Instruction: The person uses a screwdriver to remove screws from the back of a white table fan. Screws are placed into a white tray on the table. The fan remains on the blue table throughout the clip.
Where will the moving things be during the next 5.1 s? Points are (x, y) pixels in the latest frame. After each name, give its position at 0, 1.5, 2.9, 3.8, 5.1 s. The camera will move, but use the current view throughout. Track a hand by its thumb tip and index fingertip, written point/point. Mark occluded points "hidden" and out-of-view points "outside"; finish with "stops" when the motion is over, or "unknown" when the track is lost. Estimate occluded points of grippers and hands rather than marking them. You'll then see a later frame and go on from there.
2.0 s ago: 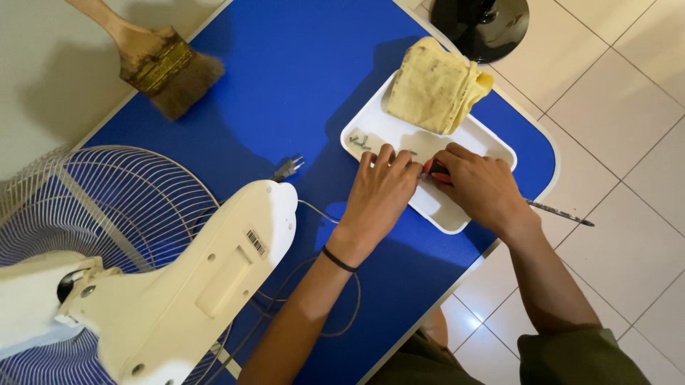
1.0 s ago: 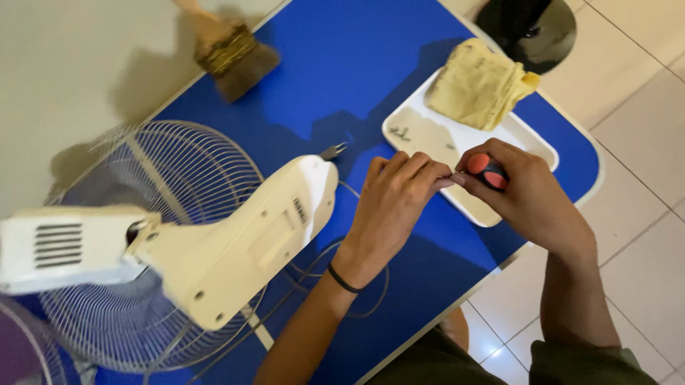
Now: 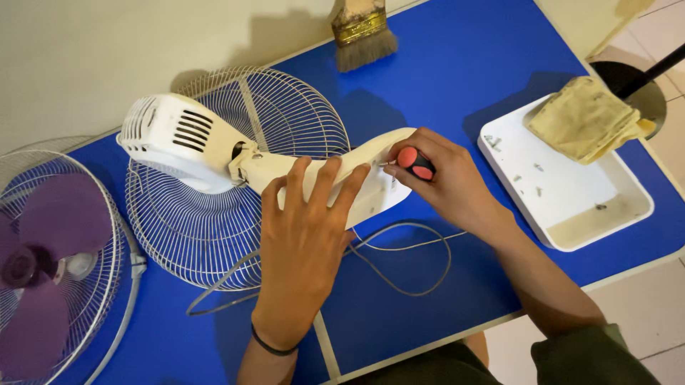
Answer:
red and black screwdriver: (417, 165) (406, 170) (407, 170) (403, 177) (401, 175)
left hand: (353, 234)/(360, 165) (349, 205)/(357, 168) stops

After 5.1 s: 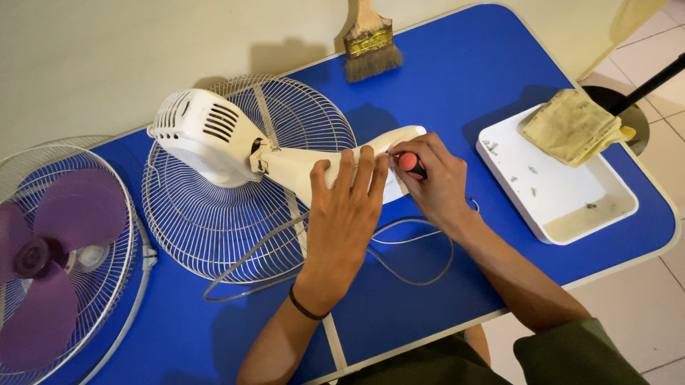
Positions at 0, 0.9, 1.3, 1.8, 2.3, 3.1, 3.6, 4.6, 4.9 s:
red and black screwdriver: (413, 167) (414, 163) (413, 164) (414, 164) (414, 164) (415, 164) (416, 160) (519, 129) (515, 129)
right hand: (389, 162)/(394, 149) (390, 159)/(395, 144) (392, 163)/(393, 146) (391, 164)/(393, 147) (391, 163)/(394, 145) (394, 165)/(394, 146) (398, 163)/(404, 135) (599, 114)/(597, 100) (594, 113)/(593, 98)

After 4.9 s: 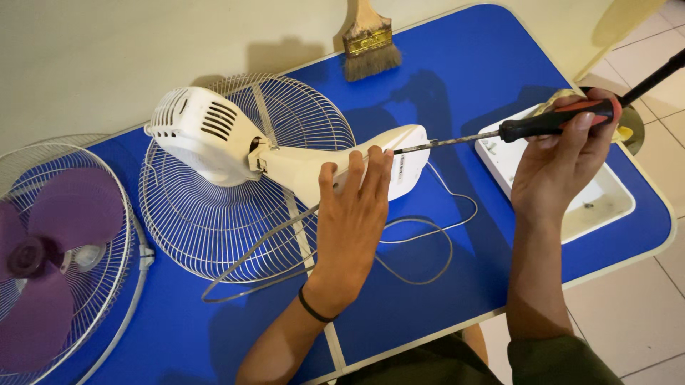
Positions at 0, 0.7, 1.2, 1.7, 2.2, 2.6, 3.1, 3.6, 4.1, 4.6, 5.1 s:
red and black screwdriver: (512, 130) (513, 129) (509, 129) (507, 129) (504, 130) (505, 130) (507, 131) (509, 136) (507, 144) (508, 153) (502, 172)
right hand: (589, 115)/(587, 100) (594, 112)/(585, 98) (587, 108)/(578, 97) (583, 108)/(576, 95) (577, 108)/(572, 92) (579, 110)/(571, 98) (582, 113)/(578, 100) (587, 119)/(586, 106) (584, 135)/(590, 121) (584, 152)/(594, 137) (571, 187)/(587, 170)

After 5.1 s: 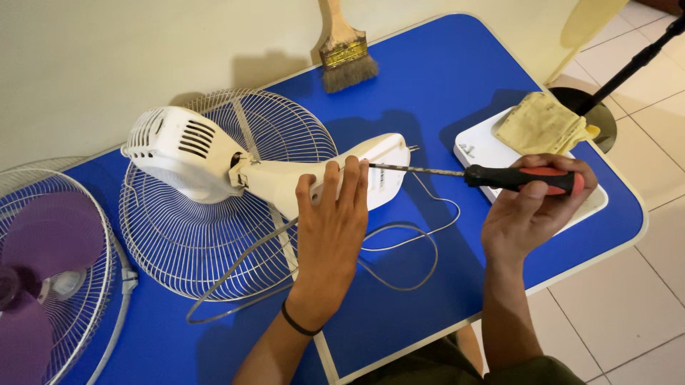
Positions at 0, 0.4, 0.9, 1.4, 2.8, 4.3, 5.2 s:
left hand: (342, 204)/(358, 159) (340, 208)/(358, 160) (340, 205)/(363, 156) (341, 206)/(359, 158) (340, 208)/(359, 158) (480, 191)/(482, 169) (485, 194)/(491, 163)
right hand: (542, 187)/(558, 170) (554, 179)/(561, 166) (552, 173)/(555, 165) (552, 172)/(553, 163) (547, 171)/(555, 164) (528, 195)/(555, 173) (537, 188)/(550, 182)

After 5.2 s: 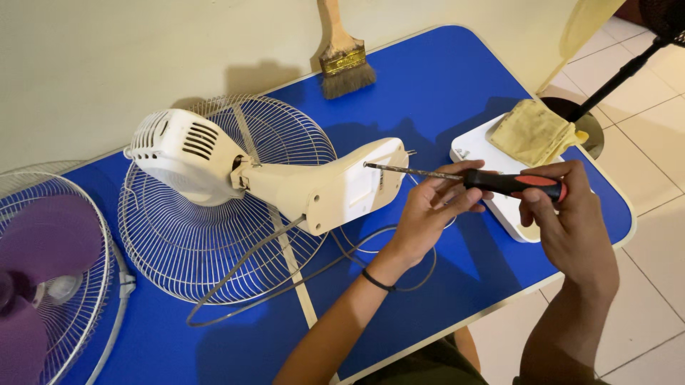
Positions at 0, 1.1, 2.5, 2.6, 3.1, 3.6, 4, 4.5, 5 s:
left hand: (477, 193)/(482, 163) (477, 185)/(481, 160) (472, 188)/(478, 163) (473, 190)/(477, 163) (473, 189)/(474, 167) (470, 178)/(472, 167) (471, 184)/(472, 165) (470, 188)/(472, 160) (469, 182)/(470, 162)
right hand: (526, 187)/(538, 181) (515, 200)/(538, 174) (517, 196)/(545, 174) (516, 192)/(545, 174) (576, 169)/(583, 181) (533, 195)/(546, 180) (533, 184)/(546, 166) (533, 189)/(553, 182) (533, 192)/(555, 167)

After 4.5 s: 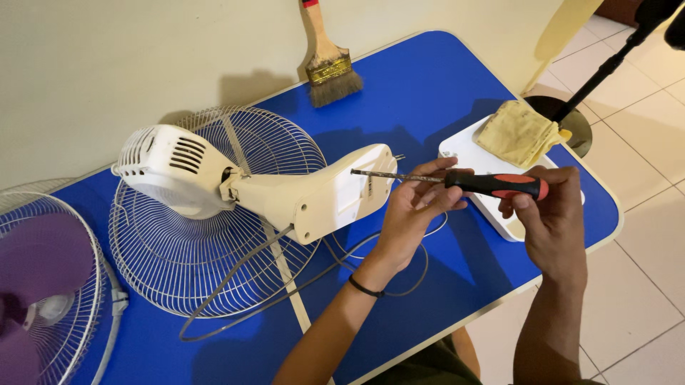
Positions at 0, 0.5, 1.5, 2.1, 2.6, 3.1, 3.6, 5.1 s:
right hand: (515, 189)/(534, 182) (514, 192)/(533, 168) (511, 188)/(533, 178) (507, 199)/(528, 177) (506, 199)/(528, 181) (512, 195)/(532, 176) (507, 196)/(533, 176) (507, 198)/(524, 175)

